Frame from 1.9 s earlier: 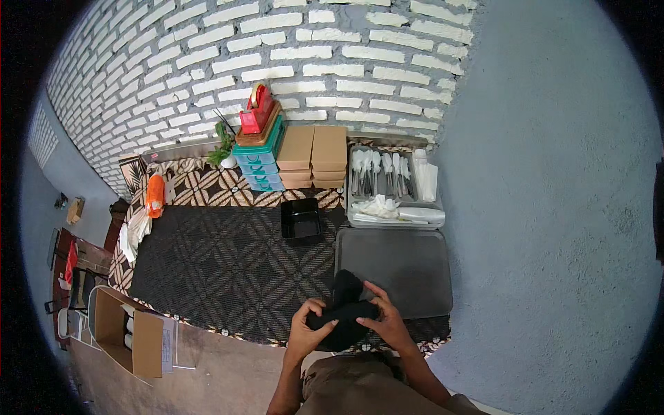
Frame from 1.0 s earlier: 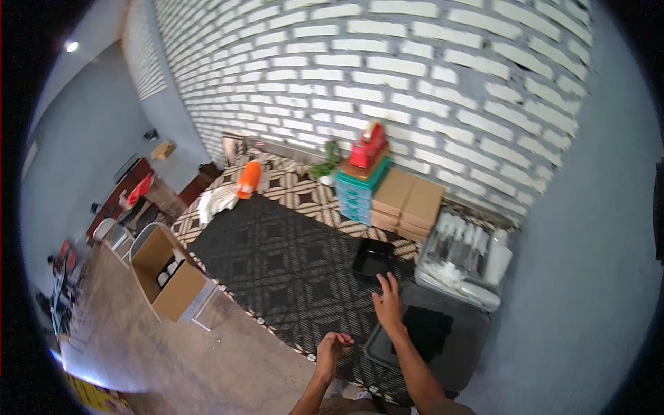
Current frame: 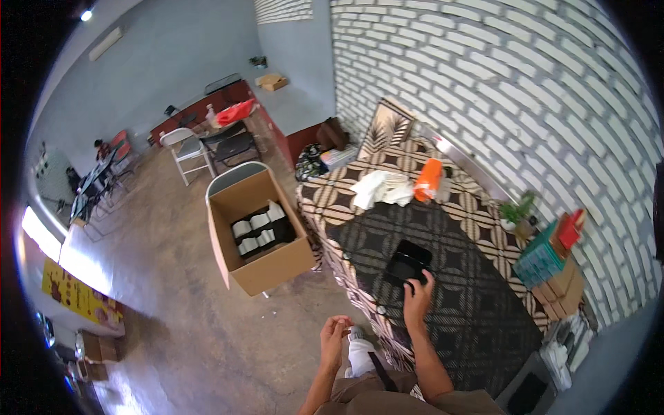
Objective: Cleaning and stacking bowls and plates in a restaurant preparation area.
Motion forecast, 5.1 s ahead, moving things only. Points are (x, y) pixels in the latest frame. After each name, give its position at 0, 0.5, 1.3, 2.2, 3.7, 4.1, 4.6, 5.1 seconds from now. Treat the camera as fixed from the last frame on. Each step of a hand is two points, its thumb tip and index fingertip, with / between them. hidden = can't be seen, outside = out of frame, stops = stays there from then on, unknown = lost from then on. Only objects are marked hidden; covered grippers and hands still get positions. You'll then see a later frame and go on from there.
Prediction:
stack of black oval plates: hidden (268, 268) (268, 268) (268, 268) (268, 268) (275, 277) (282, 283) (258, 273)
stack of patterned bowls: hidden (293, 253) (293, 253) (293, 253) (301, 267) (306, 272) (302, 270) (274, 249)
white bowl with blue pattern: hidden (294, 253) (294, 253) (294, 253) (301, 266) (305, 271) (302, 270) (273, 246)
left hand: (342, 321)/(347, 319) (312, 277)/(315, 275) (254, 254)/(255, 251) (282, 244)/(281, 244) (293, 281)/(294, 279) (268, 290)/(267, 284) (277, 298)/(274, 297) (253, 287)/(247, 291)
right hand: (408, 284)/(410, 281) (354, 274)/(353, 271) (286, 237)/(288, 239) (289, 248)/(297, 241) (308, 269)/(307, 267) (310, 277)/(312, 272) (313, 277)/(316, 270) (284, 257)/(286, 252)

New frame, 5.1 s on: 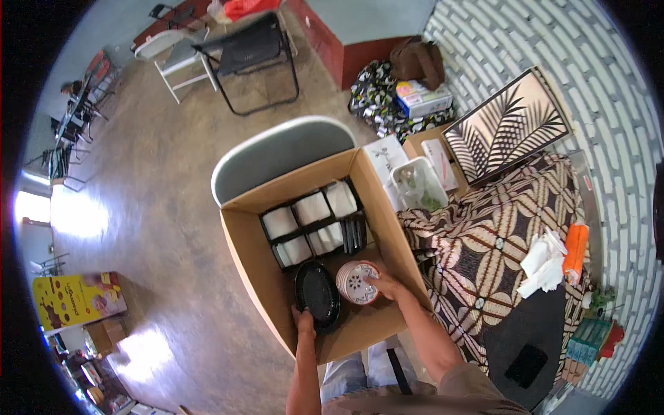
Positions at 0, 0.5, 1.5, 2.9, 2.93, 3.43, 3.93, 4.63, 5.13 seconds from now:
stack of black oval plates: (317, 296) (371, 303) (517, 402) (539, 403) stops
stack of patterned bowls: (357, 282) (443, 344) outside outside stops
white bowl with blue pattern: (359, 282) (453, 355) outside outside outside outside outside outside outside
left hand: (306, 307)/(294, 305) (340, 310)/(326, 288) (508, 404)/(510, 387) outside outside outside outside outside outside
right hand: (361, 279)/(360, 264) (439, 331)/(445, 312) outside outside outside outside outside outside outside

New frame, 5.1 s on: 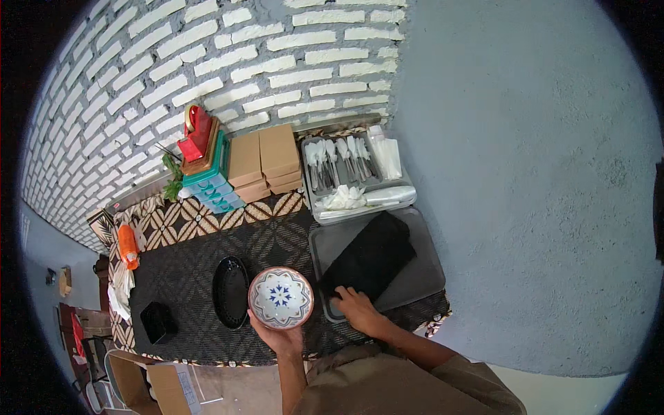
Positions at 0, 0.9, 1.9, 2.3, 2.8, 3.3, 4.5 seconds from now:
black cloth: (369, 259) (375, 255) (367, 262) (376, 267) (370, 273) (407, 256) (374, 268)
white bowl with blue pattern: (280, 298) (308, 276) (283, 294) stops
left hand: (248, 312)/(261, 288) (268, 297)/(276, 282) (360, 303)/(356, 292) (333, 290)/(330, 278) (318, 276)/(318, 268) (292, 247)/(287, 234) (338, 328)/(341, 315)
right hand: (348, 308)/(337, 297) (327, 266)/(322, 255) (401, 250)/(410, 243) (414, 229)/(410, 221) (409, 244)/(408, 231) (466, 231)/(465, 219) (410, 308)/(422, 305)

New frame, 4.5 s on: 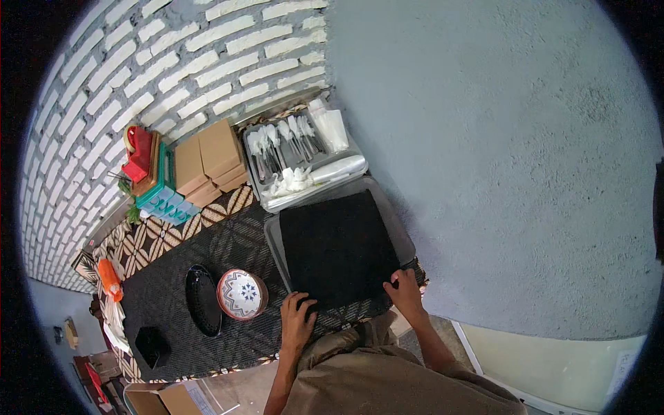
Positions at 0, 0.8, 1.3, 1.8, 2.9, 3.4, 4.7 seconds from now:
black cloth: (337, 249) (341, 248) (341, 252) (335, 283) (320, 231) (325, 256) (337, 254)
left hand: (315, 315)/(314, 302) (320, 309)/(314, 302) (308, 316)/(311, 303) (265, 279)/(248, 271) (238, 237)/(224, 232) (235, 230)/(231, 211) (288, 251)/(283, 244)
right hand: (387, 283)/(398, 278) (397, 273)/(404, 274) (403, 276)/(409, 273) (412, 247)/(416, 227) (415, 194)/(419, 182) (415, 189)/(416, 181) (368, 226)/(367, 218)

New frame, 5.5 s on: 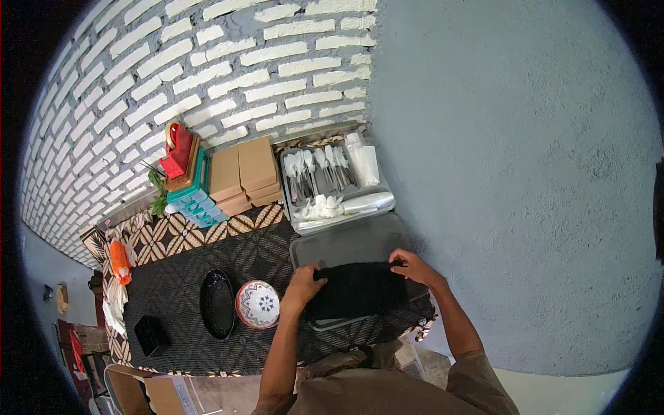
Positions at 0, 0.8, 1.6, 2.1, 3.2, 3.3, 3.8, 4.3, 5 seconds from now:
black cloth: (356, 289) (356, 252) (354, 276) (360, 273) (363, 264) (362, 265) (347, 298) (306, 290) (299, 280)
left hand: (324, 282)/(315, 270) (302, 288)/(304, 274) (327, 275)/(317, 258) (320, 268)/(308, 263) (362, 273)/(347, 255) (359, 272)/(340, 257) (335, 293)/(321, 286) (248, 315)/(237, 307) (244, 312)/(237, 296)
right hand: (393, 272)/(394, 264) (413, 266)/(411, 255) (377, 265)/(388, 247) (317, 302)/(330, 274) (370, 270)/(375, 252) (370, 270)/(376, 252) (364, 291)/(365, 278) (304, 294)/(315, 279) (299, 290)/(312, 276)

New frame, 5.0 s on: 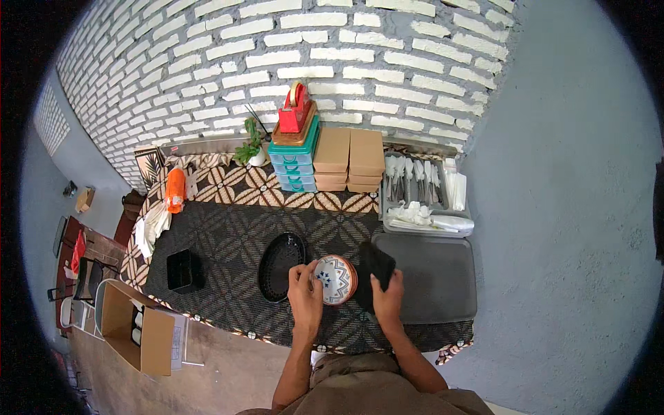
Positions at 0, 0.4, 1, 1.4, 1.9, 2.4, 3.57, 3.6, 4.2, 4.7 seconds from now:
black cloth: (373, 270) (406, 263) (399, 280) (406, 268) (403, 269) (406, 269) (418, 266) (416, 266) (412, 277) (414, 280)
white bowl with blue pattern: (332, 280) (367, 279) (371, 299) (385, 285) (374, 283) (371, 285) (387, 274) (386, 274) (394, 282) (393, 287)
left hand: (314, 281)/(314, 264) (328, 278)/(339, 262) (364, 293)/(367, 272) (386, 289)/(388, 266) (358, 273)/(368, 261) (348, 270)/(368, 261) (364, 273)/(361, 263) (362, 275)/(361, 263) (412, 279)/(402, 266) (404, 285)/(398, 271)
right hand: (371, 278)/(385, 270) (393, 282)/(396, 274) (377, 311)/(380, 290) (371, 297)/(376, 279) (382, 290)/(380, 271) (391, 295)/(391, 278) (403, 271)/(410, 258) (403, 271)/(410, 259) (407, 284)/(420, 266) (407, 284)/(418, 264)

